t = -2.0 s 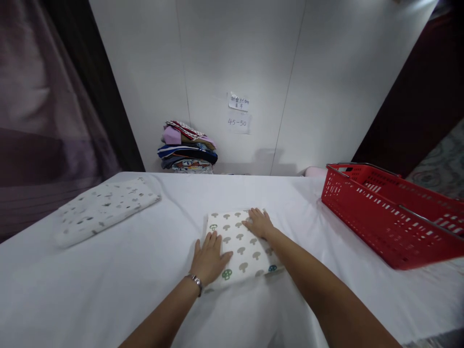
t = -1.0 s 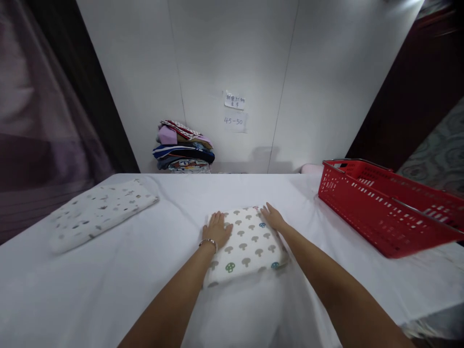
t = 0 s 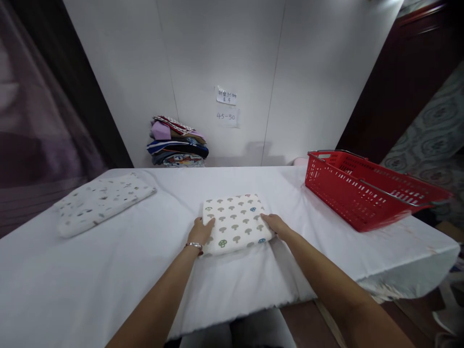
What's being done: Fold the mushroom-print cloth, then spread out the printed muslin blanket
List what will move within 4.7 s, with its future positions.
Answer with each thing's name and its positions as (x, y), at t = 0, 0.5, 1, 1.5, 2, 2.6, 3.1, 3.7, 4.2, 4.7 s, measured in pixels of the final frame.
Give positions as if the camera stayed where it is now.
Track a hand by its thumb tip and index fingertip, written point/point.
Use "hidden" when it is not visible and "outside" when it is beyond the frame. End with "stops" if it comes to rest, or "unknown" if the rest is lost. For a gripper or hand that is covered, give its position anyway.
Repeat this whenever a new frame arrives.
left hand: (212, 219)/(201, 219) (206, 223)/(194, 223) (209, 225)/(203, 217) (216, 223)/(210, 215) (197, 230)/(204, 231) (202, 230)/(203, 231) (207, 226)/(203, 228) (210, 221)/(207, 225) (204, 221)/(204, 227) (220, 218)/(214, 211)
right hand: (261, 215)/(262, 221) (261, 220)/(262, 224) (254, 222)/(258, 207) (243, 221)/(245, 210) (218, 221)/(220, 210) (216, 224)/(218, 214) (217, 223)/(218, 214) (214, 224)/(213, 214) (213, 225)/(212, 217) (216, 224)/(215, 212)

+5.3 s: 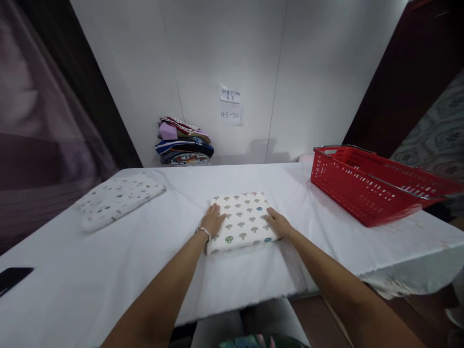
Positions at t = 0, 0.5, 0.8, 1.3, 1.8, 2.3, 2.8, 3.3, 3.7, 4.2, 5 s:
folded white mushroom-print cloth: (241, 219) (241, 219) (241, 219) (241, 217) (237, 195) (237, 219) (238, 218) stops
left hand: (223, 215)/(221, 207) (211, 251)/(224, 232) (209, 247)/(225, 230) (211, 242)/(224, 227) (206, 190)/(193, 168) (215, 194)/(205, 193) (217, 215)/(207, 206) unknown
right hand: (266, 216)/(265, 209) (280, 240)/(265, 227) (278, 236)/(264, 226) (275, 230)/(262, 223) (272, 186)/(272, 170) (258, 191)/(260, 188) (262, 208)/(265, 201) (268, 215)/(270, 205) (272, 231)/(267, 229) (265, 229)/(262, 229) (267, 232)/(263, 232)

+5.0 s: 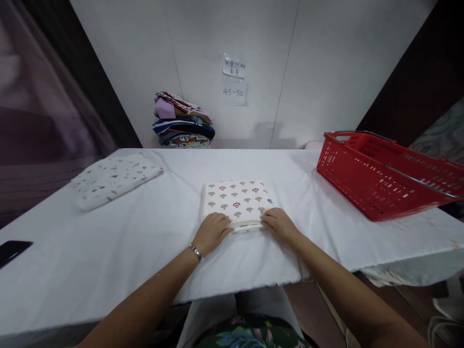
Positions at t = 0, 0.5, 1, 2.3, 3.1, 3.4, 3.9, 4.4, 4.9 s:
left hand: (231, 227)/(231, 225) (230, 224)/(231, 225) (229, 225)/(230, 225) (235, 232)/(235, 226) (238, 228)/(239, 223) (238, 227)/(241, 223) (237, 228)/(243, 224) (236, 231)/(240, 222) (230, 227)/(240, 220)

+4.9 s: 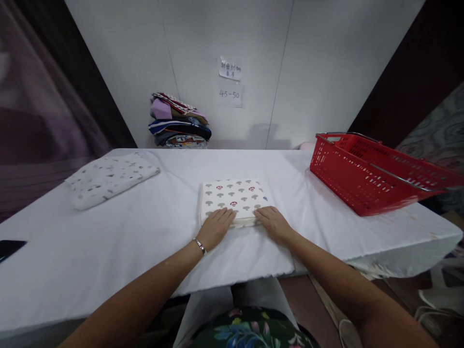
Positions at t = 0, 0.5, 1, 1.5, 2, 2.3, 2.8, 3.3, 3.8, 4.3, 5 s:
left hand: (227, 223)/(237, 216) (223, 228)/(234, 218) (207, 217)/(209, 210) (202, 209)/(201, 209) (203, 207)/(200, 214) (214, 205)/(208, 195) (216, 208)/(211, 199) (208, 209)/(200, 202) (217, 218)/(215, 220) (222, 228)/(221, 233) (220, 222)/(219, 231)
right hand: (262, 221)/(252, 215) (251, 228)/(242, 216) (241, 235)/(233, 219) (242, 235)/(233, 219) (242, 236)/(233, 219) (241, 207)/(238, 194) (248, 200)/(250, 190) (256, 200)/(262, 191) (255, 195)/(253, 190) (226, 227)/(222, 225) (227, 227)/(222, 224)

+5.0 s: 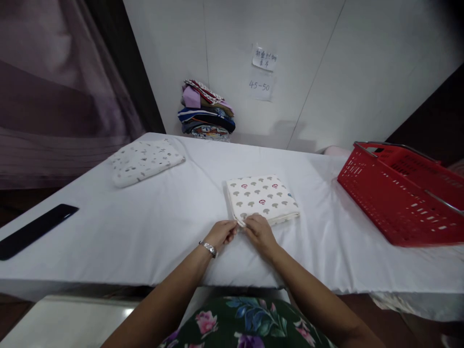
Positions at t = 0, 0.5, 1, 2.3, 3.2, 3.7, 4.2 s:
left hand: (239, 222)/(236, 230) (239, 226)/(237, 231) (245, 227)/(243, 236) (246, 222)/(249, 220) (284, 213)/(285, 210) (288, 208)/(290, 206) (292, 213)/(289, 210)
right hand: (245, 228)/(241, 224) (248, 225)/(243, 221) (248, 224)/(244, 222) (299, 213)/(298, 207) (295, 211)/(292, 205) stops

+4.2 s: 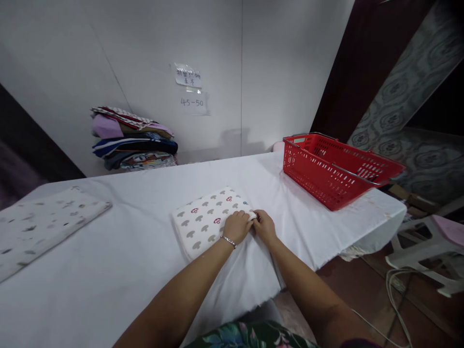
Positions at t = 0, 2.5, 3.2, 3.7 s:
folded white mushroom-print cloth: (212, 218) (209, 238) (206, 240) (205, 242)
left hand: (250, 222)/(248, 220) (183, 228)/(177, 224) unknown
right hand: (255, 219)/(252, 213) (244, 245)/(249, 223) (227, 225)/(229, 218) (219, 222)/(221, 219)

